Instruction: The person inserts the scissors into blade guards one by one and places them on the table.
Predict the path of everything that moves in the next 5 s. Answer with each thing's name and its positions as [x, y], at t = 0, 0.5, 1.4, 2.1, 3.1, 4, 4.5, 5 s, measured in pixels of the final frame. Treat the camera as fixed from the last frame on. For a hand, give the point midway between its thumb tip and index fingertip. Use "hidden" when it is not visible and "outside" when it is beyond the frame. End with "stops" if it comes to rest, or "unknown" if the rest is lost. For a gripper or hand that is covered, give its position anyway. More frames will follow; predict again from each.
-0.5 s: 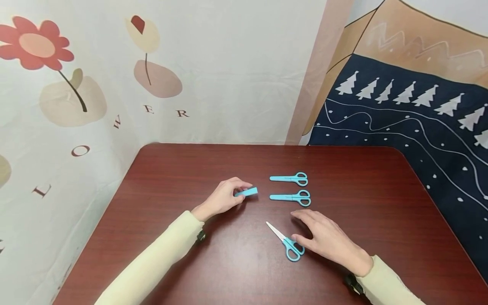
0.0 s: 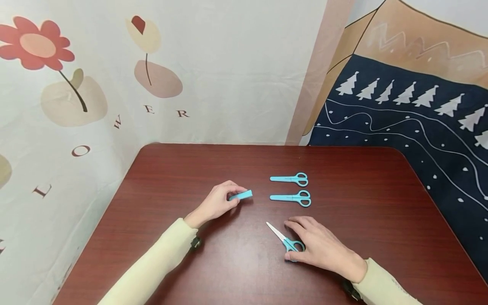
light blue blade guard: [242, 196] [242, 202] [241, 206] [240, 205] [237, 207] [238, 209] [240, 210] [242, 211]
scissors with light blue handles: [287, 241] [284, 238] [283, 238] [283, 231] [279, 213] [276, 210] [275, 211] [272, 212]
left hand: [236, 196] [236, 204] [235, 208] [236, 207] [234, 209] [235, 210] [237, 212] [239, 212]
right hand: [279, 240] [281, 240] [279, 240] [280, 232] [275, 216] [272, 214] stops

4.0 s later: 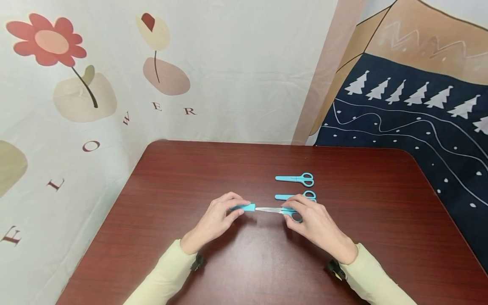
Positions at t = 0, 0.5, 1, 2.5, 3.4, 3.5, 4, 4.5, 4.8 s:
light blue blade guard: [243, 208] [245, 209] [247, 210] [254, 212] stops
left hand: [240, 209] [242, 211] [243, 211] [250, 212] [251, 211] stops

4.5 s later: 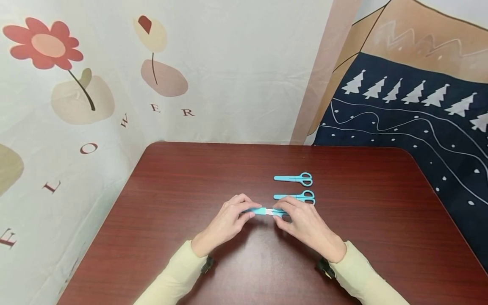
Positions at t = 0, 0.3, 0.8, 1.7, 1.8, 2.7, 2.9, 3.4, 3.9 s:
light blue blade guard: [255, 211] [255, 211] [256, 212] [256, 213] [256, 214] [257, 214] [258, 214] [263, 214] [265, 216]
left hand: [251, 212] [252, 212] [252, 214] [255, 215] [255, 216] [258, 216] [259, 216] [263, 217] [266, 217]

